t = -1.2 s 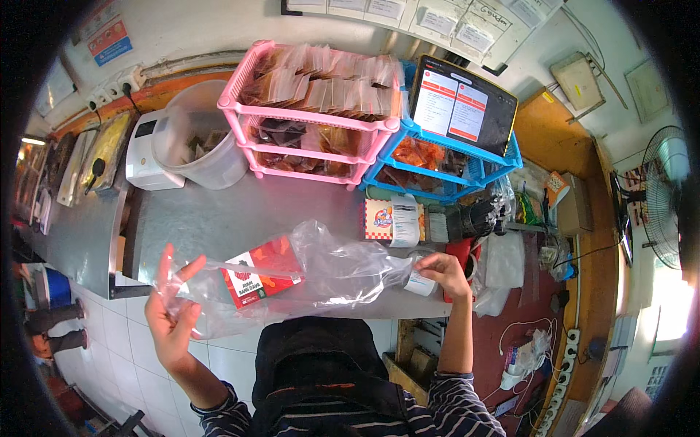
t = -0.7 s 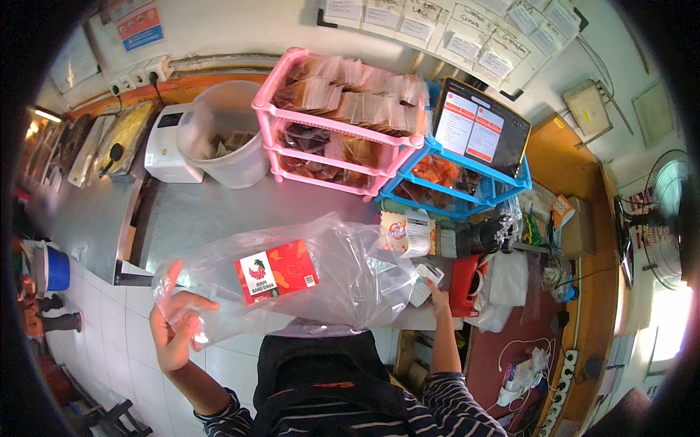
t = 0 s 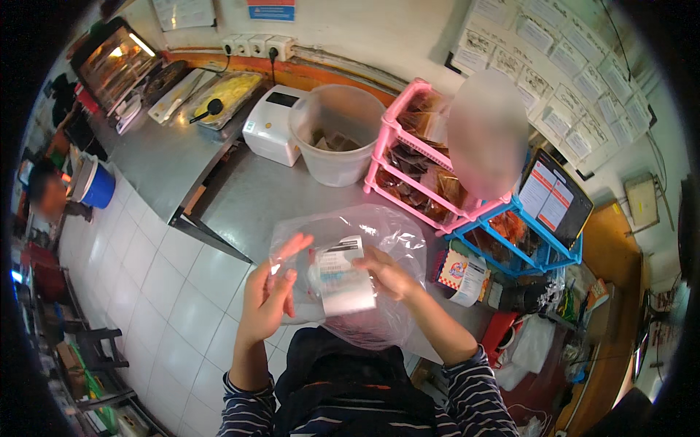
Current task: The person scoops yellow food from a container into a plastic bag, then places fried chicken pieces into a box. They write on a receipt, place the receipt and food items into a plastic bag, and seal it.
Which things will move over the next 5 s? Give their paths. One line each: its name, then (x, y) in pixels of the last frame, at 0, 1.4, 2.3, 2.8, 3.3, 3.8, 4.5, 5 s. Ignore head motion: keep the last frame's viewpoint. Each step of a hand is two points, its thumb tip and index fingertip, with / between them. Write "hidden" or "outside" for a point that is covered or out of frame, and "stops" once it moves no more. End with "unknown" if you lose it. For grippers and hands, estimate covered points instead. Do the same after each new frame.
clear plastic bag: (355, 273) (366, 305) (385, 320) (409, 297) (392, 287) (404, 319) (406, 317) (394, 307)
red and white food box: (319, 279) hidden (387, 287) (373, 295) (372, 266) (394, 299) (400, 303) (402, 301)
left hand: (295, 274)/(299, 238) (357, 300)/(372, 263) (402, 307)/(397, 304) (406, 273)/(401, 274) (394, 286)/(388, 279) (414, 316)/(414, 308) (411, 321)/(414, 311) (405, 315)/(410, 305)
right hand: (358, 262)/(356, 254) (360, 287)/(361, 270) (413, 309)/(406, 303) (431, 310)/(424, 307) (488, 293)/(486, 294) (520, 288)/(518, 288) (550, 231)/(548, 230) (409, 319)/(404, 318)

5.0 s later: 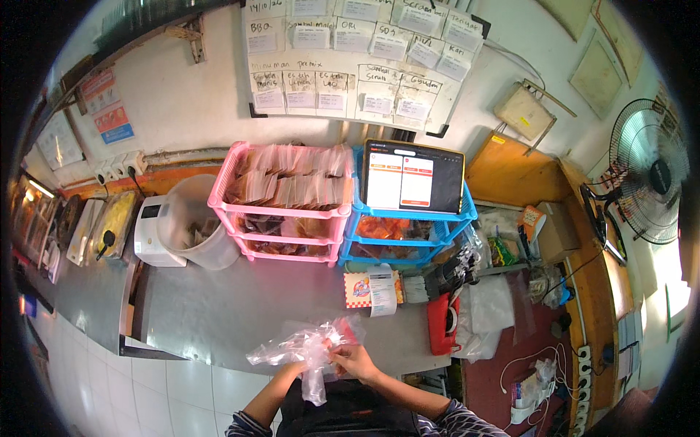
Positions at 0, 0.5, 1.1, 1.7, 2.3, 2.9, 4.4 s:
clear plastic bag: (312, 352) (324, 355) (311, 346) (316, 367) stops
thin cable tie: hidden hidden (342, 365) (337, 358) (333, 351) hidden (351, 346)
left hand: (323, 354)/(326, 343) (321, 338)/(329, 334) (324, 357)/(329, 347) (324, 368)/(325, 354) (321, 363)/(327, 350) stops
right hand: (330, 356)/(328, 357) (349, 342)/(345, 339) (342, 372)/(343, 368) (329, 364)/(332, 359) (335, 354)/(336, 351) (330, 375)/(333, 368) (345, 351)/(346, 348)

